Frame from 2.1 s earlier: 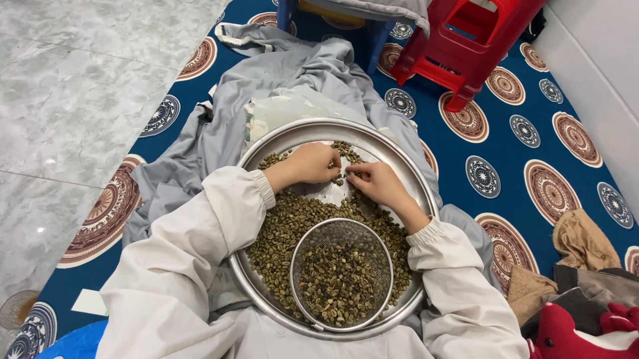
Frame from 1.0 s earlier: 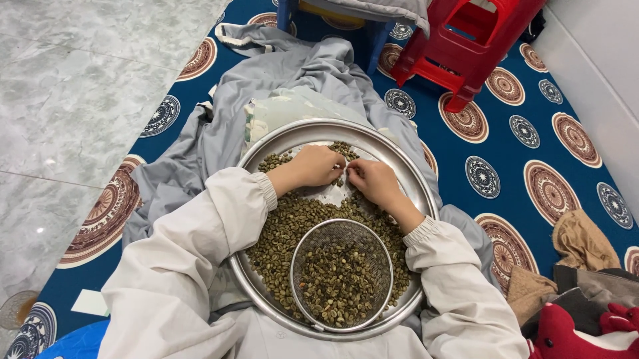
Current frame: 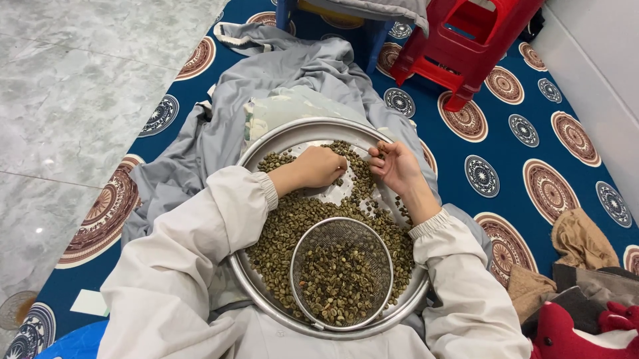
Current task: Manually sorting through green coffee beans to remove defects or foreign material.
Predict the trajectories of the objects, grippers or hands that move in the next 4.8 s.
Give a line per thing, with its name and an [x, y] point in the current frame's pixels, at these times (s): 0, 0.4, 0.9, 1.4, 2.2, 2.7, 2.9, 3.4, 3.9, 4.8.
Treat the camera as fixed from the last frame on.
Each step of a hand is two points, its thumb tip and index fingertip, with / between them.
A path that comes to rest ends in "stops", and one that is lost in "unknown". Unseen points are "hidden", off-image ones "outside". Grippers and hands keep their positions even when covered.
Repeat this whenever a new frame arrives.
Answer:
left hand: [341, 173]/[340, 171] [339, 167]/[338, 166] [339, 169]/[339, 166] [344, 170]/[343, 168] [327, 178]/[329, 177] [334, 169]/[334, 165] [326, 130]/[324, 132] [313, 181]/[311, 182] [318, 174]/[318, 169] [319, 154]/[325, 162]
right hand: [385, 142]/[380, 142] [354, 175]/[348, 166] [353, 165]/[352, 162] [379, 152]/[376, 149] [344, 187]/[343, 182] [342, 177]/[342, 172] [352, 157]/[350, 163] [331, 181]/[329, 174] [331, 180]/[326, 174] [357, 161]/[350, 162]

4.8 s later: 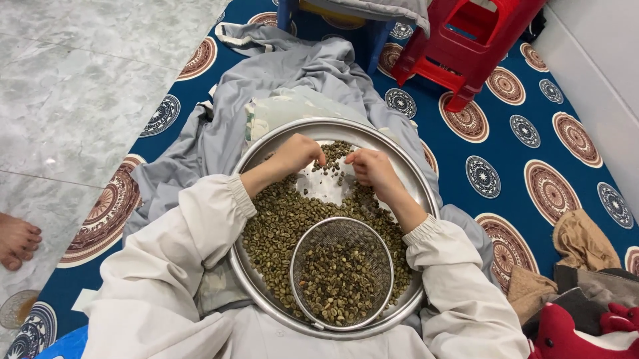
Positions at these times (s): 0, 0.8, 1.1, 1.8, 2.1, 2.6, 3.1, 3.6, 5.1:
left hand: [317, 153]/[324, 161] [328, 170]/[327, 168] [332, 168]/[330, 163] [319, 134]/[316, 138] [322, 146]/[319, 153] [327, 166]/[330, 166] [324, 139]/[323, 145] [327, 179]/[330, 178] [328, 151]/[331, 157]
right hand: [356, 160]/[348, 161] [340, 169]/[337, 165] [339, 169]/[339, 162] [365, 143]/[360, 144] [360, 160]/[351, 158] [345, 169]/[342, 165] [363, 150]/[363, 153] [346, 165]/[345, 161] [353, 151]/[349, 154]

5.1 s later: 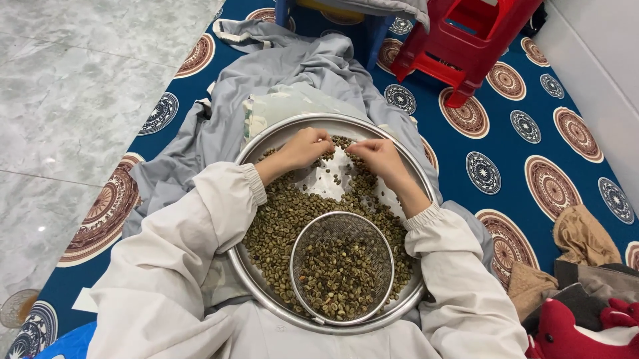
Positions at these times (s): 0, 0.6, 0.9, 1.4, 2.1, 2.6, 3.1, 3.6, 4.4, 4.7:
left hand: [327, 148]/[330, 154] [320, 136]/[325, 143] [325, 129]/[322, 141] [327, 131]/[331, 136] [308, 153]/[308, 149] [321, 161]/[319, 157] [319, 165]/[323, 165] [324, 170]/[324, 168] [330, 169]/[328, 165] [330, 169]/[329, 165]
right hand: [352, 149]/[349, 151] [347, 162]/[343, 159] [358, 150]/[350, 151] [340, 163]/[337, 162] [358, 155]/[347, 152] [341, 171]/[337, 165] [340, 174]/[334, 167] [339, 173]/[336, 168] [341, 171]/[342, 167] [341, 171]/[341, 166]

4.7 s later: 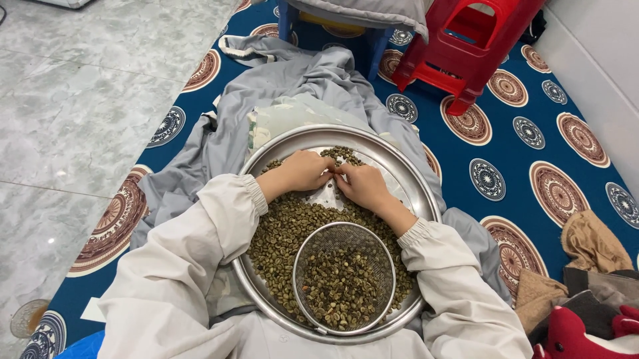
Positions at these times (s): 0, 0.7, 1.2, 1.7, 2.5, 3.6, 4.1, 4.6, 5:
left hand: [328, 175]/[327, 172] [331, 154]/[329, 151] [311, 140]/[313, 142] [323, 135]/[332, 139] [317, 161]/[313, 159] [321, 162]/[320, 161] [325, 169]/[323, 161] [329, 152]/[328, 155] [312, 144]/[314, 144]
right hand: [340, 177]/[340, 173] [346, 171]/[345, 165] [335, 173]/[328, 170] [330, 171]/[330, 167] [361, 154]/[359, 152] [332, 166]/[331, 161] [333, 171]/[334, 166] [349, 148]/[346, 153] [346, 162]/[339, 160]

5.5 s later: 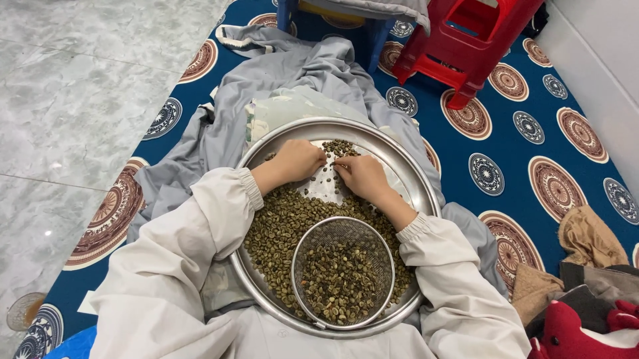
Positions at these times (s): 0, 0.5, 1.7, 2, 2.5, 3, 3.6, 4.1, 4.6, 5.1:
left hand: [321, 161]/[321, 161] [326, 163]/[323, 158] [325, 163]/[328, 161] [327, 171]/[328, 169] [327, 169]/[328, 166] [334, 155]/[330, 152] [312, 143]/[313, 145] [323, 163]/[322, 173] [329, 181]/[330, 182] [331, 182]/[329, 178]
right hand: [339, 168]/[335, 163] [336, 167]/[333, 161] [342, 169]/[337, 165] [341, 165]/[341, 162] [366, 153]/[361, 151] [344, 169]/[336, 162] [341, 166]/[336, 162] [368, 150]/[364, 149] [339, 179]/[334, 174] [342, 179]/[336, 174]

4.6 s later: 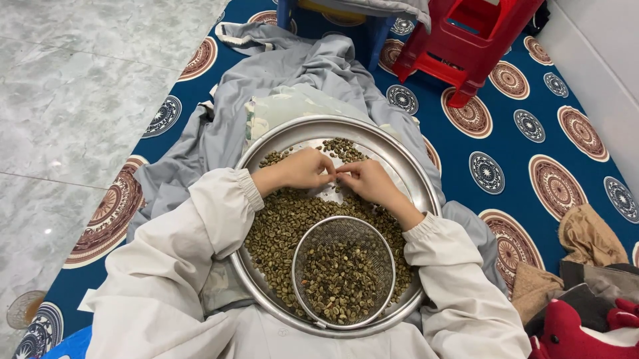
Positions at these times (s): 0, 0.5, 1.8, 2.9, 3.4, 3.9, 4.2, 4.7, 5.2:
left hand: [330, 180]/[331, 181] [331, 182]/[330, 177] [336, 179]/[333, 176] [319, 133]/[307, 141] [327, 135]/[322, 147] [312, 147]/[313, 148] [319, 141]/[315, 140] [307, 149]/[311, 152] [303, 147]/[303, 146]
right hand: [339, 179]/[335, 173] [342, 178]/[336, 174] [364, 161]/[355, 159] [367, 150]/[373, 156] [372, 148]/[362, 142] [331, 151]/[322, 143] [329, 154]/[327, 149] [361, 139]/[357, 142] [343, 143]/[338, 145]

